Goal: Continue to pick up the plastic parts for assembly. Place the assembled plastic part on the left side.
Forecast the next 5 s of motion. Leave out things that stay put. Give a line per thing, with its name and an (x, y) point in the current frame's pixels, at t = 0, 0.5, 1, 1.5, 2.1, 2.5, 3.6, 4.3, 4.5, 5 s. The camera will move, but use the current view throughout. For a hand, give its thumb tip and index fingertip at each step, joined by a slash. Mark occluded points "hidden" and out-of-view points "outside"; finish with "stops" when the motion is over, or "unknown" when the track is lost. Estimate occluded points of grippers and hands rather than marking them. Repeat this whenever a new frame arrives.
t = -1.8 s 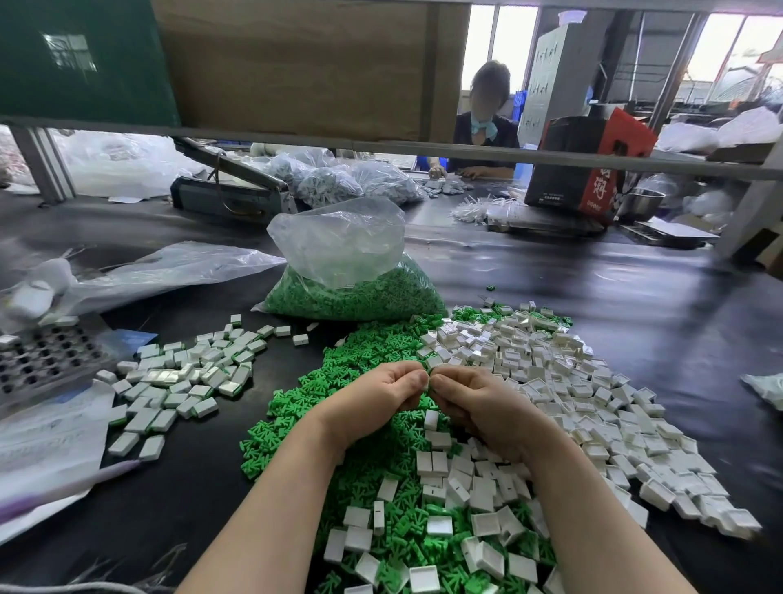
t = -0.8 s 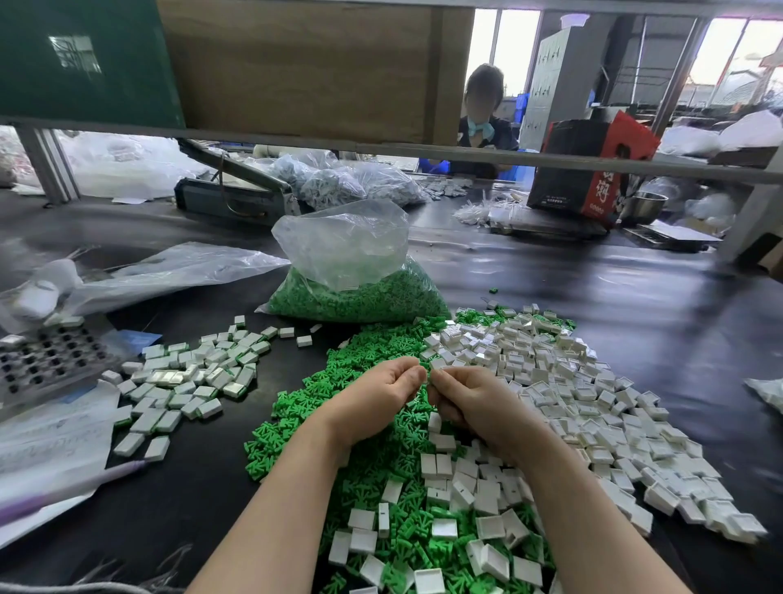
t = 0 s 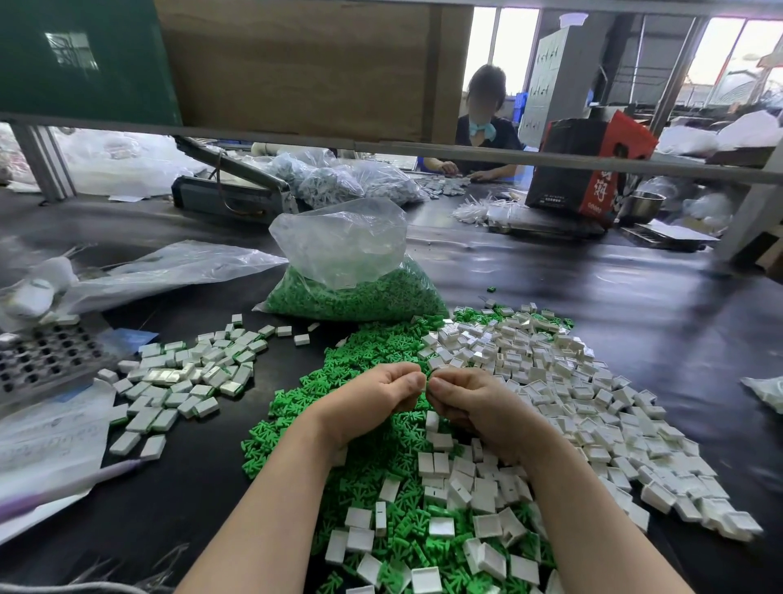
white plastic casing: hidden hidden hidden hidden hidden (399, 526) (427, 366) (407, 353) (406, 349) (402, 341)
left hand: (427, 375)/(433, 396) (428, 380)/(434, 393) (431, 382)/(439, 396) (421, 377)/(424, 397) (436, 414)/(420, 424) (392, 357)/(383, 389) (420, 362)/(426, 371) (419, 361)/(410, 349) (417, 357)/(410, 346) (411, 346)/(405, 337)
right hand: (422, 383)/(437, 408) (422, 387)/(438, 409) (422, 391)/(436, 415) (422, 383)/(433, 406) (412, 399)/(413, 408) (396, 500)/(382, 498) (427, 367)/(429, 361) (404, 395)/(404, 386) (401, 397)/(397, 381) (432, 359)/(423, 354)

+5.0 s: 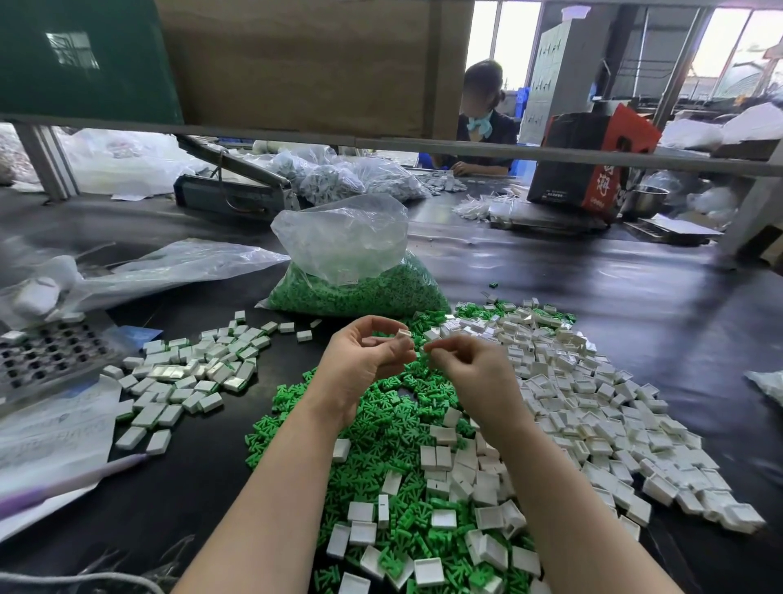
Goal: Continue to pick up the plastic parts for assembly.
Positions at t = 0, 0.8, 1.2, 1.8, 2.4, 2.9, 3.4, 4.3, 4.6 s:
white plastic casing: (404, 336) (420, 342) (423, 345) hidden hidden hidden hidden (441, 351) (442, 352)
green plastic insert: (423, 348) (431, 337) (429, 347) (426, 361) (427, 375) hidden hidden (444, 350) (445, 352)
left hand: (412, 341)/(406, 332) (426, 345)/(418, 342) (419, 347)/(418, 344) (419, 357)/(418, 375) (433, 375)/(427, 395) (431, 380)/(435, 393) (423, 375)/(415, 396) (438, 355)/(443, 345) (440, 355)/(446, 344)
right hand: (433, 353)/(424, 348) (438, 337)/(434, 335) (432, 346)/(428, 363) (427, 363)/(433, 388) (427, 381)/(441, 401) (427, 383)/(441, 402) (423, 378)/(435, 401) (448, 324)/(415, 377) (450, 328)/(418, 366)

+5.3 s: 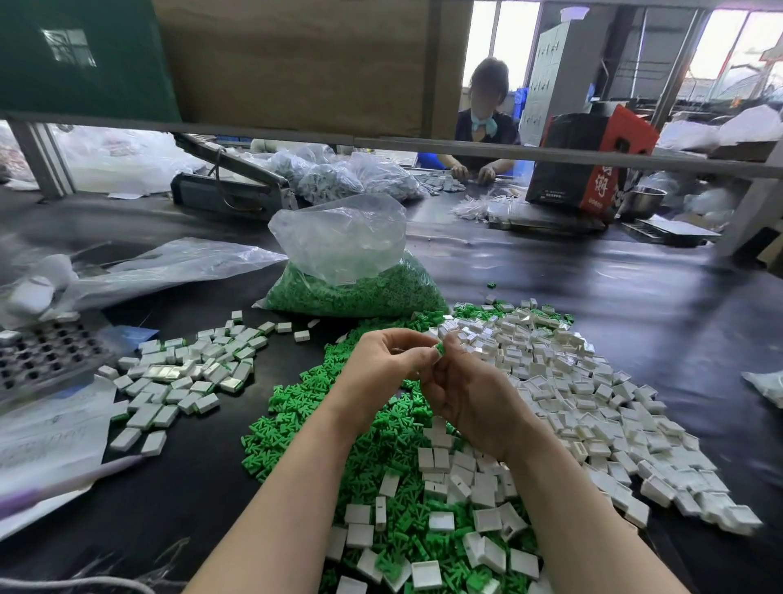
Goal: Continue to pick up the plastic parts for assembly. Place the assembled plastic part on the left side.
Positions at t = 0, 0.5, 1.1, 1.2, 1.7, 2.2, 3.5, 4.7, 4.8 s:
white plastic casing: (437, 352) hidden hidden hidden (424, 362) hidden (252, 373) stops
left hand: (437, 354)/(444, 349) (429, 354)/(433, 361) (430, 356)/(436, 364) (431, 357)/(437, 364) (429, 352)/(427, 360) (254, 363)/(251, 356) (424, 356)/(421, 344) (429, 346)/(421, 341) (431, 347)/(424, 341)
right hand: (443, 334)/(414, 365) (429, 337)/(403, 372) (428, 344)/(412, 376) (429, 347)/(411, 371) (431, 336)/(409, 381) (469, 346)/(465, 352) (417, 386)/(417, 376) (445, 341)/(443, 335) (443, 339)/(443, 335)

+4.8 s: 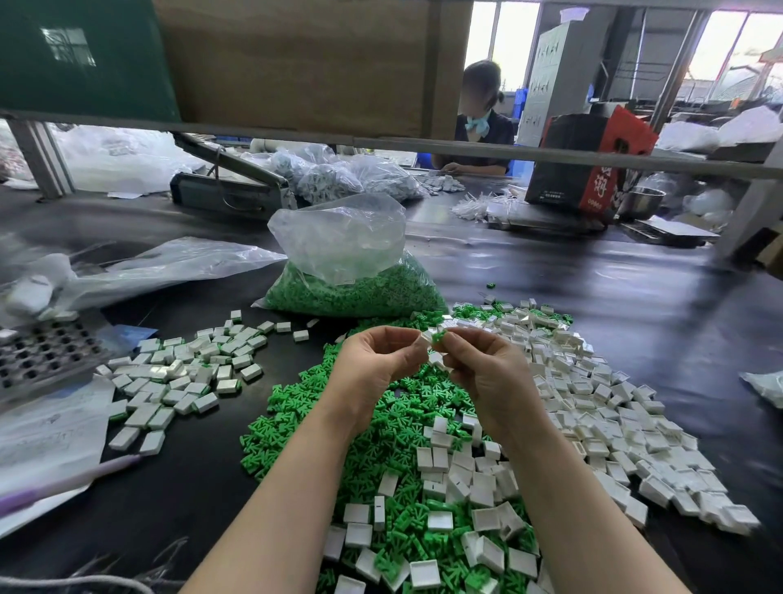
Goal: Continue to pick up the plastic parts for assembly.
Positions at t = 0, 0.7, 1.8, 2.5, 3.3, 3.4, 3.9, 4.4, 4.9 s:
white plastic casing: (423, 339) (427, 342) (426, 353) (425, 356) (425, 358) (423, 356) (436, 354) (436, 347) (429, 347)
green plastic insert: (438, 337) (433, 340) (430, 354) hidden hidden (427, 358) (438, 352) (438, 346) hidden
left hand: (430, 346)/(423, 341) (429, 346)/(425, 341) (419, 351)/(419, 376) (426, 370)/(423, 392) (422, 362)/(430, 362) (423, 364)/(428, 365) (434, 358)/(439, 351) (432, 354)/(439, 348) (427, 352)/(439, 358)
right hand: (442, 339)/(442, 335) (434, 344)/(434, 346) (430, 352)/(431, 379) (425, 375)/(432, 400) (422, 364)/(426, 392) (426, 354)/(428, 386) (438, 334)/(417, 369) (440, 333)/(418, 363) (427, 340)/(410, 376)

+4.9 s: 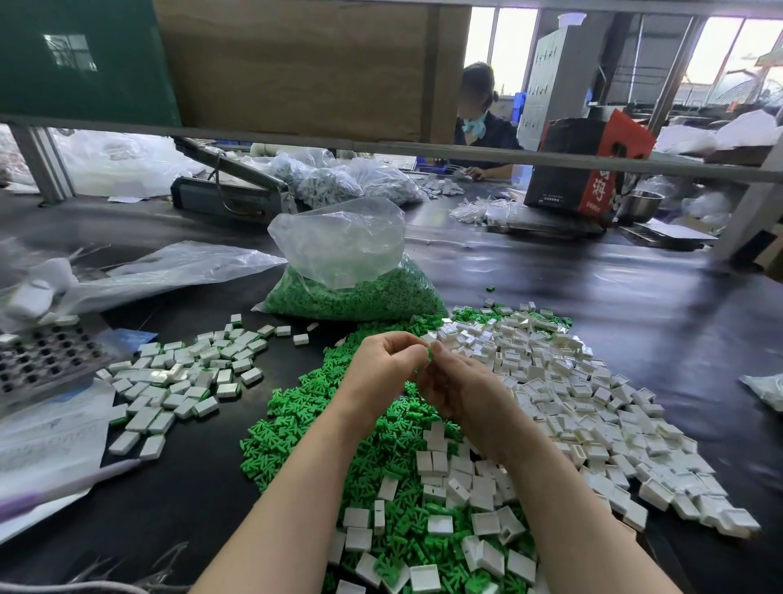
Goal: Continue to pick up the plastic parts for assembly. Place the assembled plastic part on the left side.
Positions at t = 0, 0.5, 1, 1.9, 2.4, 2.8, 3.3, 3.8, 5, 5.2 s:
left hand: (427, 355)/(438, 362) (425, 360)/(434, 369) (430, 361)/(442, 369) (432, 353)/(439, 357) (325, 341)/(315, 340) (233, 372)/(237, 359) (391, 371)/(389, 363) (426, 404)/(432, 396) (414, 381)/(413, 377) (409, 369)/(415, 365)
right hand: (427, 343)/(410, 379) (425, 343)/(409, 376) (426, 352)/(408, 374) (439, 332)/(408, 370) (453, 333)/(445, 372) (453, 354)/(454, 365) (457, 368)/(464, 360) (458, 370)/(460, 358) (430, 372)/(424, 364) (423, 372)/(418, 365)

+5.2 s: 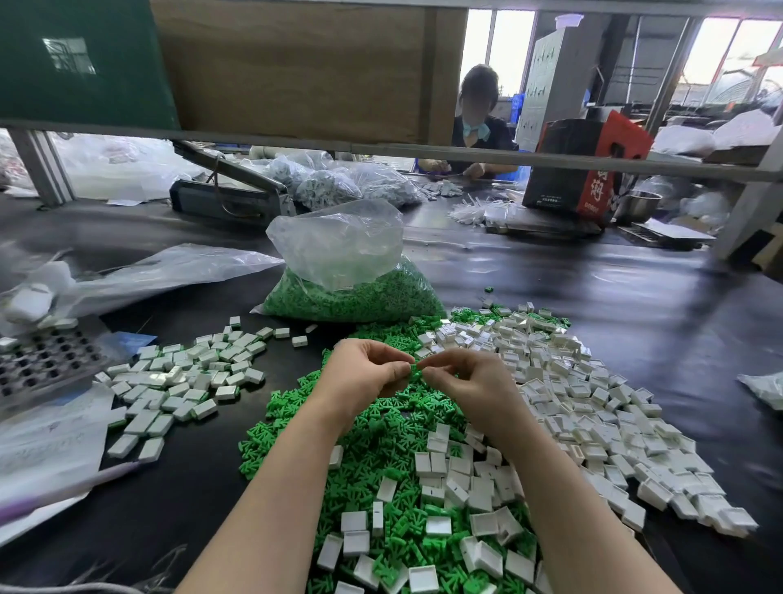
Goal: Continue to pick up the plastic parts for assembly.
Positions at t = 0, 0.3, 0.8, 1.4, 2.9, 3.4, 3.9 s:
green plastic insert: (414, 366) (422, 364) (432, 357) (435, 350) (429, 357) (428, 357) (425, 365)
left hand: (408, 370)/(414, 366) (417, 367)/(417, 356) (435, 385)/(426, 370) (436, 361)/(420, 355) (423, 354)/(430, 358) (419, 353)/(419, 367) (420, 363)/(414, 384)
right hand: (422, 373)/(417, 366) (421, 371)/(420, 368) (432, 360)/(434, 360) (441, 346)/(435, 351) (432, 358)/(432, 363) (431, 359)/(430, 370) (427, 370)/(430, 391)

